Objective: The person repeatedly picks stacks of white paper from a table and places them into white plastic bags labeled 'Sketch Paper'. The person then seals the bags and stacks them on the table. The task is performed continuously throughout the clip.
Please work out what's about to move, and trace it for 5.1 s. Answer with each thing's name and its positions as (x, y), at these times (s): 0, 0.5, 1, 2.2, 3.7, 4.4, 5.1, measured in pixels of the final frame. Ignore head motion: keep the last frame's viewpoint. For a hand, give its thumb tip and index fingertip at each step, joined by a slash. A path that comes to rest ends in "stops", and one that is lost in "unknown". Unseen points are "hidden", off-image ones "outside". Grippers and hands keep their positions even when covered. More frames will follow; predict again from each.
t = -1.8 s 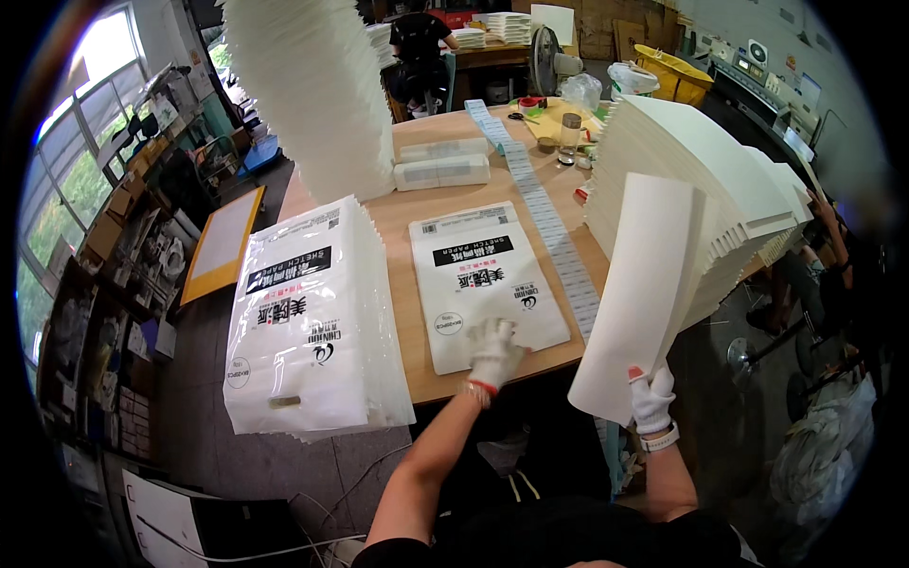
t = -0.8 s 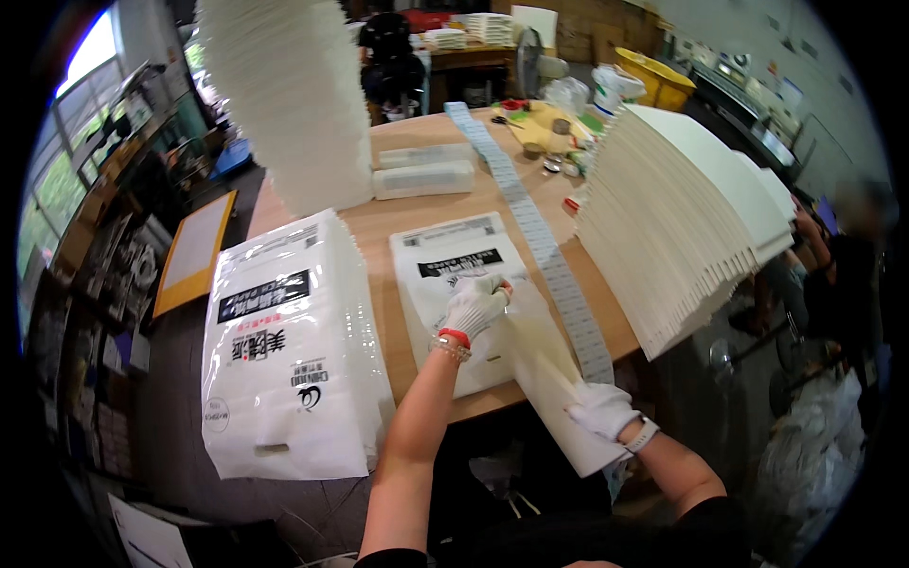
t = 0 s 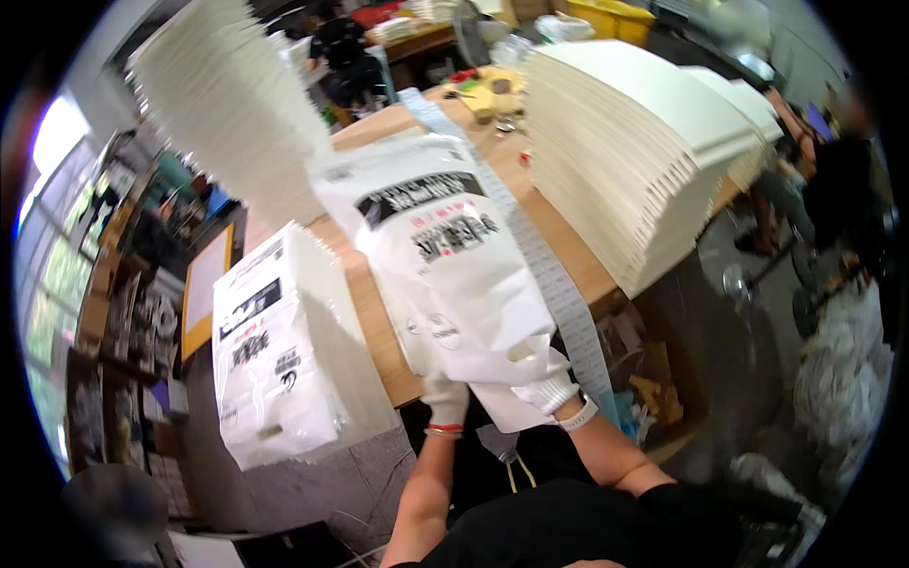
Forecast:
white paper sheaf: (508, 402) (533, 405) hidden hidden hidden hidden hidden
printed sketch paper plastic bag: (452, 256) (491, 273) (478, 308) (471, 325) (468, 326) (466, 323) (460, 317)
long strip of barcode labels: (533, 248) (533, 248) (533, 248) (549, 253) (486, 203) stops
left hand: (463, 369)/(459, 356) (509, 378)/(505, 370) (514, 397)/(517, 396) (595, 403)/(586, 395) (463, 430)/(446, 426) (465, 428)/(454, 424) (431, 384)/(437, 375)
right hand: (505, 371)/(508, 353) (531, 347)/(533, 327) (513, 375)/(509, 364) (626, 380)/(630, 361) (414, 263)/(416, 267) (413, 264)/(417, 266) (534, 326)/(535, 311)

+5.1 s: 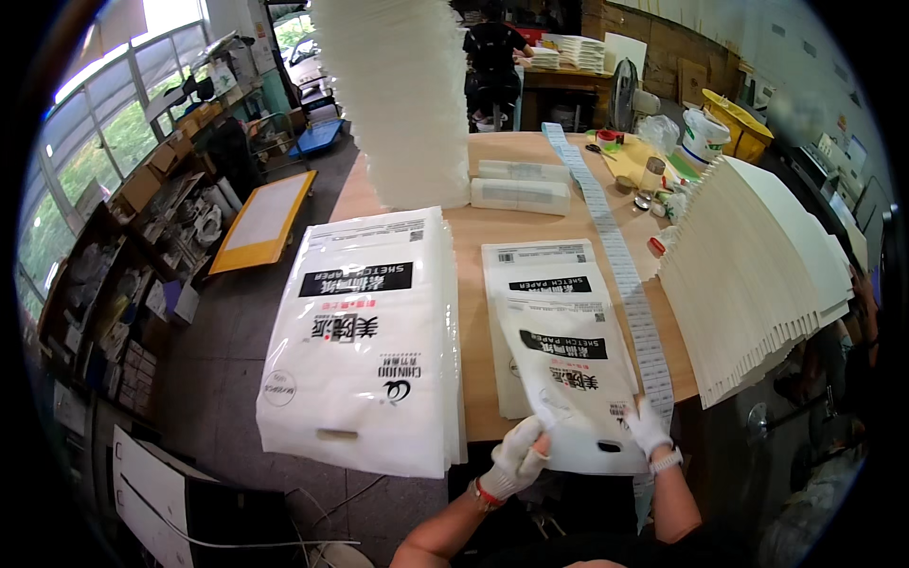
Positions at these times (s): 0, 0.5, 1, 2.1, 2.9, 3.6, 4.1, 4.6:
printed sketch paper plastic bag: (571, 378) (341, 329) (352, 326) stops
white paper sheaf: hidden hidden (809, 237) (769, 377) (630, 416) (595, 397) (615, 417) (583, 440)
printed sketch paper plastic bag: hidden (566, 327) (566, 327) (566, 327) (548, 323) (594, 296) (611, 309) (567, 357)
left hand: (543, 440)/(546, 431) (235, 413)/(249, 394) (359, 475)/(369, 474) (729, 453)/(741, 390) (577, 354)/(571, 356) (565, 383)/(561, 356) (588, 427)/(592, 418) (554, 453)/(547, 444)
right hand: (622, 408)/(625, 394) (429, 374)/(417, 357) (737, 355)/(735, 347) (790, 422)/(789, 412) (650, 473)/(663, 458) (600, 356)/(609, 348) (612, 388)/(626, 366) (611, 385)/(618, 360)

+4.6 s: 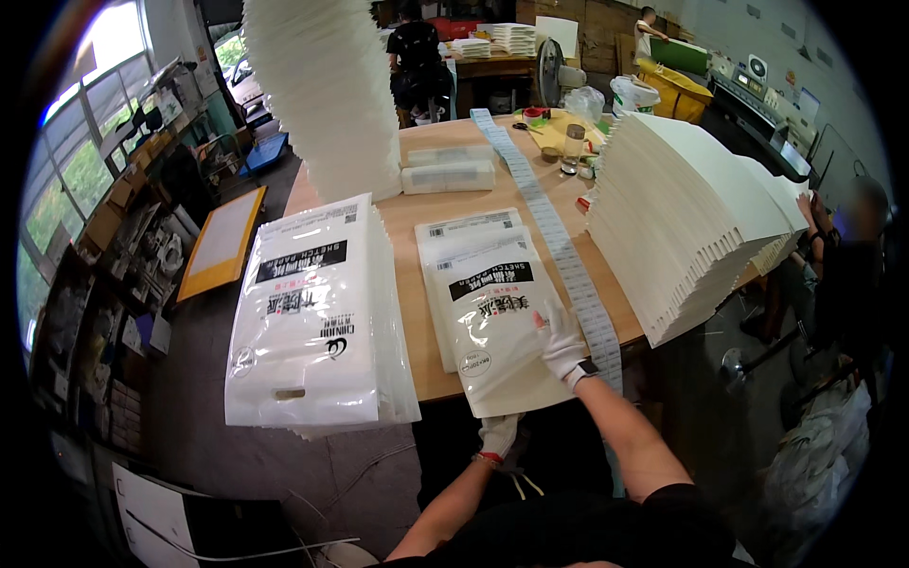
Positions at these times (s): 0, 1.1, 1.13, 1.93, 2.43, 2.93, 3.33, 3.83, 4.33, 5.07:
printed sketch paper plastic bag: (498, 315) (523, 409) (523, 412) (505, 355) stops
long strip of barcode labels: (560, 246) (560, 246) (560, 246) (562, 273) (572, 280) (577, 279) (565, 268) (544, 226) stops
small barcode sticker: hidden hidden hidden hidden hidden hidden (634, 399) (457, 292) stops
left hand: (510, 410)/(502, 404) (461, 500)/(459, 501) (463, 504)/(461, 504) (473, 454)/(466, 456) (596, 433)/(593, 432) (619, 413)/(616, 420) (618, 410)/(620, 409) (477, 445)/(455, 432) (485, 456)/(471, 453) (488, 458)/(488, 460)
right hand: (545, 334)/(547, 309) (586, 438)/(578, 424) (587, 447)/(578, 434) (599, 397)/(603, 397) (634, 421)/(638, 403) (638, 426)/(637, 420) (648, 404)/(648, 402) (469, 289)/(469, 292) stops

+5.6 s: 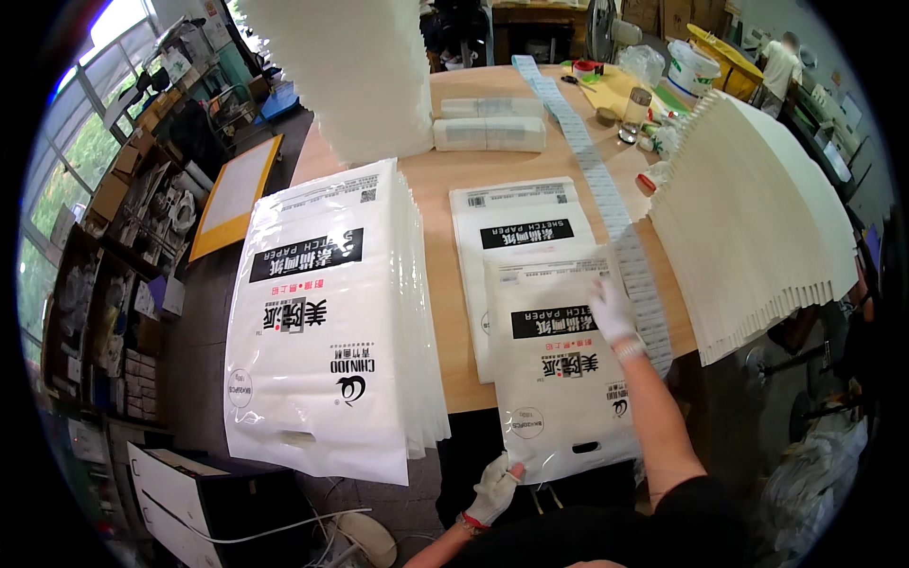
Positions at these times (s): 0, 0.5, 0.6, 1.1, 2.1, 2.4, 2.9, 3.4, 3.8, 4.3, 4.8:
printed sketch paper plastic bag: (562, 362) (399, 290) (309, 281) (306, 309) stops
white paper sheaf: hidden hidden hidden (833, 204) (799, 360) (765, 351) (666, 365) (596, 371) (617, 398) (636, 398) (599, 435)
printed sketch paper plastic bag: hidden (564, 287) (564, 287) (564, 287) (564, 287) (564, 287) (539, 271) (540, 253) (590, 244) (618, 226) (559, 306)
left hand: (523, 463)/(527, 453) (328, 472)/(318, 457) (236, 445)/(231, 418) (340, 455)/(345, 448) (761, 421)/(761, 371) (676, 456)/(697, 409) (561, 316)/(550, 318) (608, 277)/(601, 274) (636, 326)/(640, 307) (574, 336)/(571, 308) (554, 435)/(548, 432)
right hand: (593, 297)/(599, 285) (524, 354)/(513, 333) (433, 348)/(416, 329) (619, 365)/(611, 358) (832, 396)/(831, 385) (697, 439)/(714, 399) (667, 434)/(677, 418) (607, 378)/(617, 368) (611, 355)/(620, 346) (657, 408)/(651, 392) (601, 389)/(609, 380)

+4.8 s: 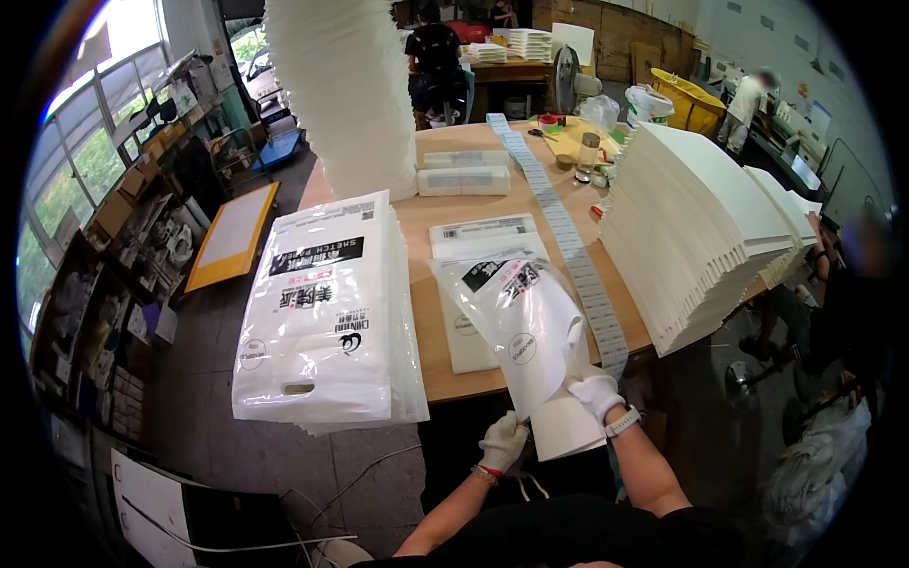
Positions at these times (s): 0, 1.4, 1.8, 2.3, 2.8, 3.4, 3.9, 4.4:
printed sketch paper plastic bag: (520, 315) (517, 356) stops
long strip of barcode labels: (567, 239) (580, 273) (582, 279) (593, 284) (580, 278) (557, 229) stops
small barcode sticker: hidden hidden hidden (637, 420) (640, 375) (464, 293) stops
left hand: (524, 426)/(519, 425) (493, 464)/(485, 448) (597, 428)/(595, 421) (613, 406)/(611, 410) (610, 410)/(609, 409) (462, 461)/(455, 456) (470, 459)/(461, 446) (493, 443)/(488, 451)
right hand: (560, 377)/(569, 372) (617, 399)/(623, 389) (635, 408)/(639, 396) (650, 425)/(643, 419) (644, 374)/(642, 370) (474, 289)/(473, 292) (473, 285)/(472, 290) (471, 289)/(479, 274)

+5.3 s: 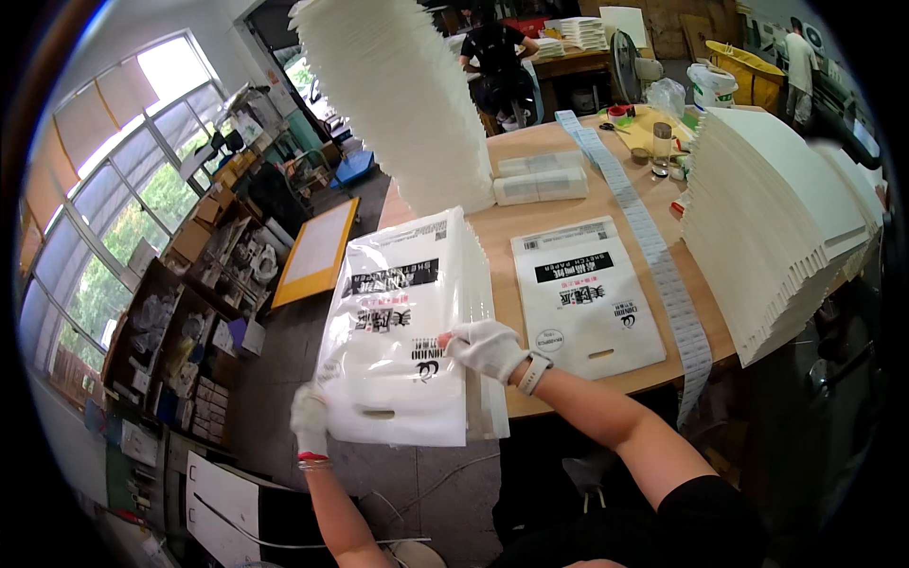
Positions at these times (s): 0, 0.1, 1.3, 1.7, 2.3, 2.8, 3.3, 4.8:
white paper sheaf: (781, 163) (781, 163) (791, 264) (765, 316) (658, 368) (641, 376) (663, 404) hidden
printed sketch paper plastic bag: (584, 297) (584, 297) (584, 297) (584, 297) (585, 290) (595, 260) (634, 263) (600, 343)
long strip of barcode labels: (653, 248) (653, 248) (653, 248) (653, 248) (653, 248) (653, 248) (653, 248) (666, 277)
left hand: (314, 396)/(307, 394) (310, 394)/(310, 391) (780, 316)/(775, 315) (707, 432)/(707, 385) (610, 309)/(604, 315) (664, 307)/(666, 293) (627, 376)/(622, 366) (640, 464)/(645, 452)
right hand: (459, 345)/(454, 341) (459, 342)/(455, 337) (836, 341)/(842, 325) (709, 416)/(731, 375) (685, 428)/(696, 416) (628, 326)/(638, 319) (663, 365)/(665, 348) (684, 420)/(685, 417)

